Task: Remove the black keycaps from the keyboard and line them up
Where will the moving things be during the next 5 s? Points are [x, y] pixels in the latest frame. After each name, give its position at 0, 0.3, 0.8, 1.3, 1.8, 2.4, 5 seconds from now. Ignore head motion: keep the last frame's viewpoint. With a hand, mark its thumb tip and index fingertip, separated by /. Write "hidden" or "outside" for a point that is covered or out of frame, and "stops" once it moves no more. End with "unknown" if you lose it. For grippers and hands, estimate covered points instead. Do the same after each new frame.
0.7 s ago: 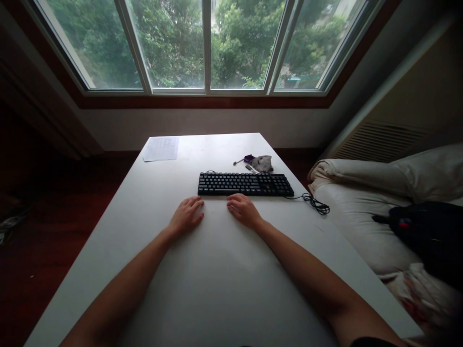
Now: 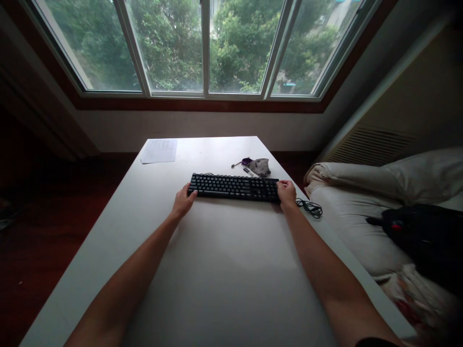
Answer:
black wired keyboard: [235, 188] [199, 189] [174, 188] [170, 188] stops
grey cloth: [260, 167] [260, 167] [266, 165] [239, 160] [235, 164] [216, 162] [164, 178]
small purple object: [247, 161] [247, 161] [247, 160] [231, 157] [226, 157] hidden hidden
thin long-handled brush: [237, 164] [237, 164] [237, 164] [228, 161] [223, 162] hidden hidden
left hand: [197, 192]/[195, 185] [155, 190]/[153, 188] [142, 194]/[133, 186] [149, 196]/[146, 185] [145, 196]/[142, 187] [143, 196]/[141, 187] unknown

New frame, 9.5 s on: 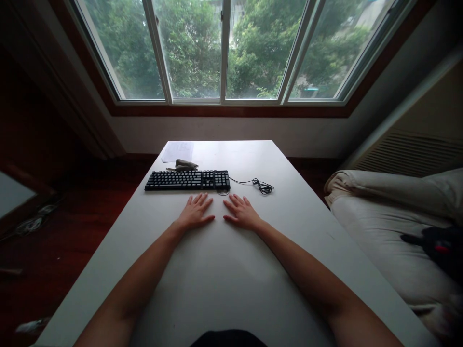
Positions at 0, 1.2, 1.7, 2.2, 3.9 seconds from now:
black wired keyboard: [188, 180] [189, 179] [196, 177] [215, 169] [214, 161]
left hand: [214, 217]/[213, 199] [153, 185]/[151, 183] [156, 177]/[155, 178] [165, 171]/[171, 172] [181, 170]/[187, 169]

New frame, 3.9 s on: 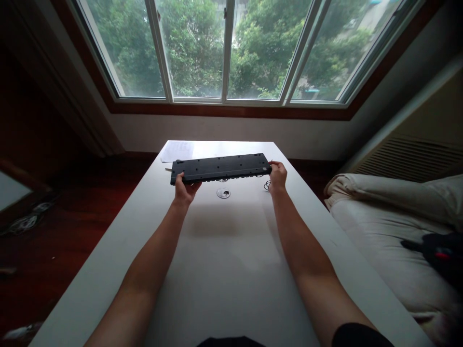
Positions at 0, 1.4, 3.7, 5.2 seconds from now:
black wired keyboard: [221, 168] [219, 171] [215, 184] [222, 191]
left hand: [183, 173]/[189, 172] [181, 169]/[189, 169] [171, 181]/[170, 181] [190, 171]/[187, 160]
right hand: [273, 164]/[273, 162] [206, 178]/[205, 158] [257, 176]/[253, 181] [256, 179]/[254, 177]

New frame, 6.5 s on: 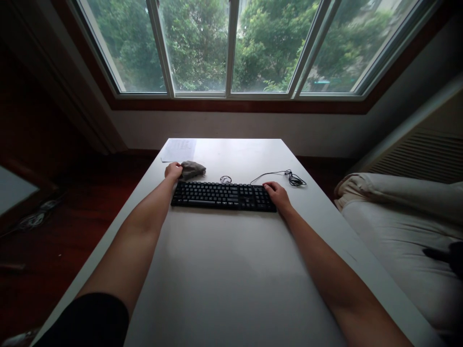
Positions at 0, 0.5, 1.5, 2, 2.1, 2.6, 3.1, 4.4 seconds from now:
grey cloth: [192, 169] [188, 168] [180, 166] stops
thin long-handled brush: hidden hidden hidden [184, 180] [184, 180] [162, 170] [199, 178] [196, 179]
right hand: [267, 186]/[264, 185] [268, 187]/[265, 186] [268, 188]/[265, 187] [268, 188]/[265, 187] [268, 188]/[265, 187] [246, 203]/[243, 192] [236, 206]/[231, 195] [207, 180]/[206, 181]

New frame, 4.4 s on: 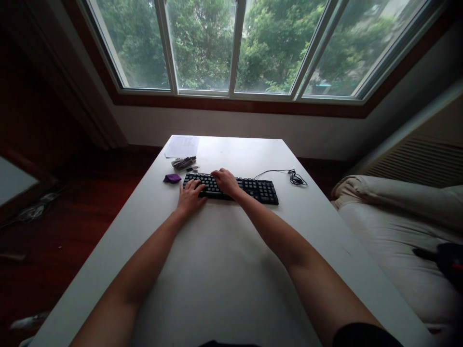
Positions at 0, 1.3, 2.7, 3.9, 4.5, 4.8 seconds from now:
thin long-handled brush: [202, 173] [201, 176] [203, 177] [211, 177] [261, 181] [247, 180]
right hand: [213, 175]/[211, 176] [210, 175]/[208, 176] [214, 178]/[211, 178] [223, 178]/[219, 178] [269, 183]/[264, 183] [259, 181]/[255, 181]

